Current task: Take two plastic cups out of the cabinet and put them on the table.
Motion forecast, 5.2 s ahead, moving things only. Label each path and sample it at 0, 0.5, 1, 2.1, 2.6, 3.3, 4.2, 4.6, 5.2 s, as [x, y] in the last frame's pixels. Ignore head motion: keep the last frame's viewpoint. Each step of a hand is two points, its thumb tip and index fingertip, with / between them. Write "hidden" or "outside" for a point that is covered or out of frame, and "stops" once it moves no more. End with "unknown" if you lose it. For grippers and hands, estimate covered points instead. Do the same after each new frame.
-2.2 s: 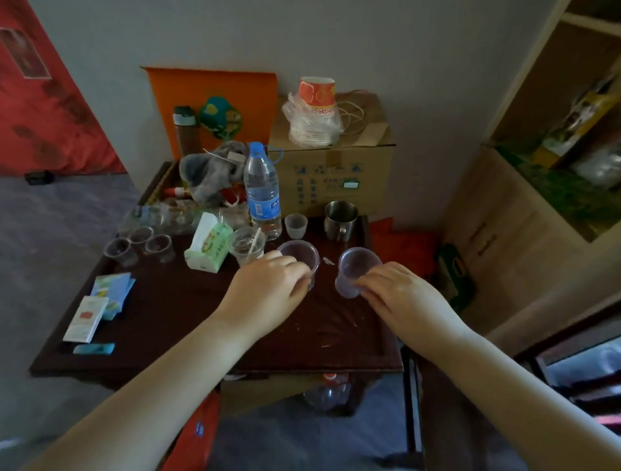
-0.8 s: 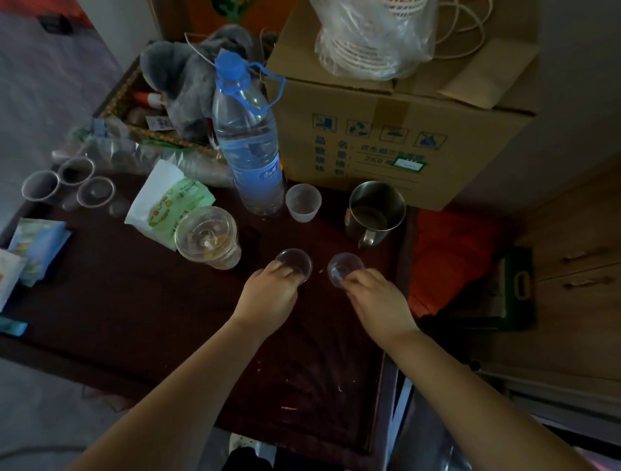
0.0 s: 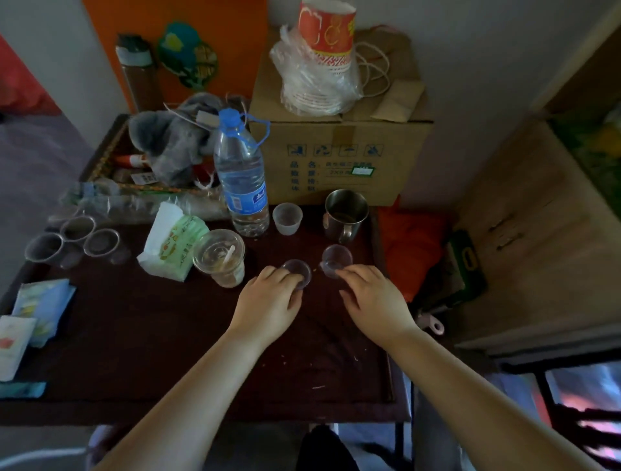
left hand: [300, 292]/[301, 279] [342, 437]/[354, 356] unknown
right hand: [342, 290]/[337, 267] [376, 455]/[433, 386] unknown

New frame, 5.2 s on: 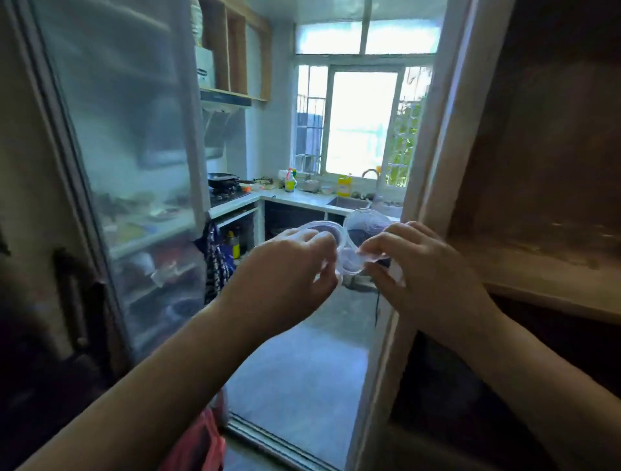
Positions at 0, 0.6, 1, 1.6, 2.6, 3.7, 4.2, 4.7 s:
clear plastic cup: [321, 243] outside outside outside outside outside outside outside
clear plastic cup: [364, 239] outside outside outside outside outside outside outside
left hand: [331, 264]/[328, 262] outside outside outside outside outside outside outside
right hand: [367, 262]/[362, 254] outside outside outside outside outside outside outside

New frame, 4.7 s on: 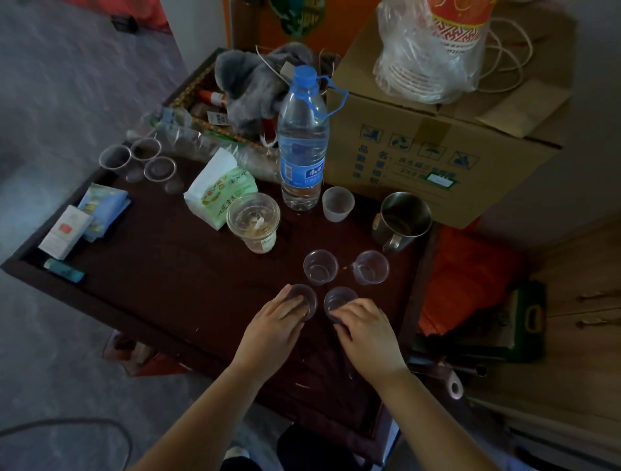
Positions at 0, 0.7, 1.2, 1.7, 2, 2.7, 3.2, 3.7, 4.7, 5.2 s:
clear plastic cup: [301, 302] [292, 315] stops
left hand: [300, 320]/[308, 302] [308, 341]/[341, 279] unknown
right hand: [337, 326]/[331, 312] [341, 350]/[391, 317] unknown

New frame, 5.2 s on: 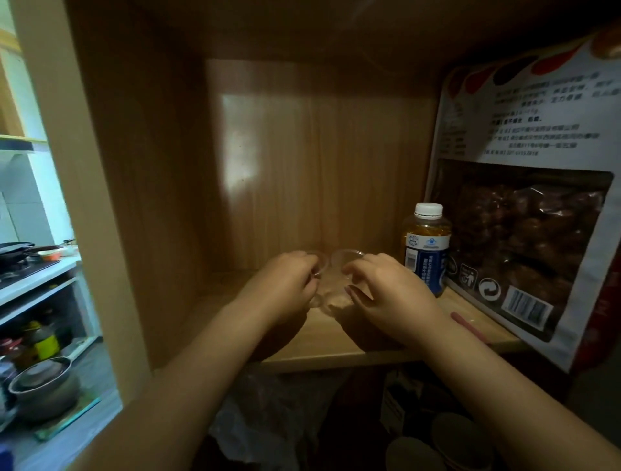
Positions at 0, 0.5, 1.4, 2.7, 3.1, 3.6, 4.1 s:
clear plastic cup: [314, 270] [153, 336] hidden hidden hidden hidden hidden
clear plastic cup: [346, 271] [212, 318] hidden hidden hidden hidden hidden
left hand: [319, 277]/[323, 278] [157, 357]/[139, 364] unknown
right hand: [343, 287]/[335, 268] [186, 354]/[200, 348] unknown

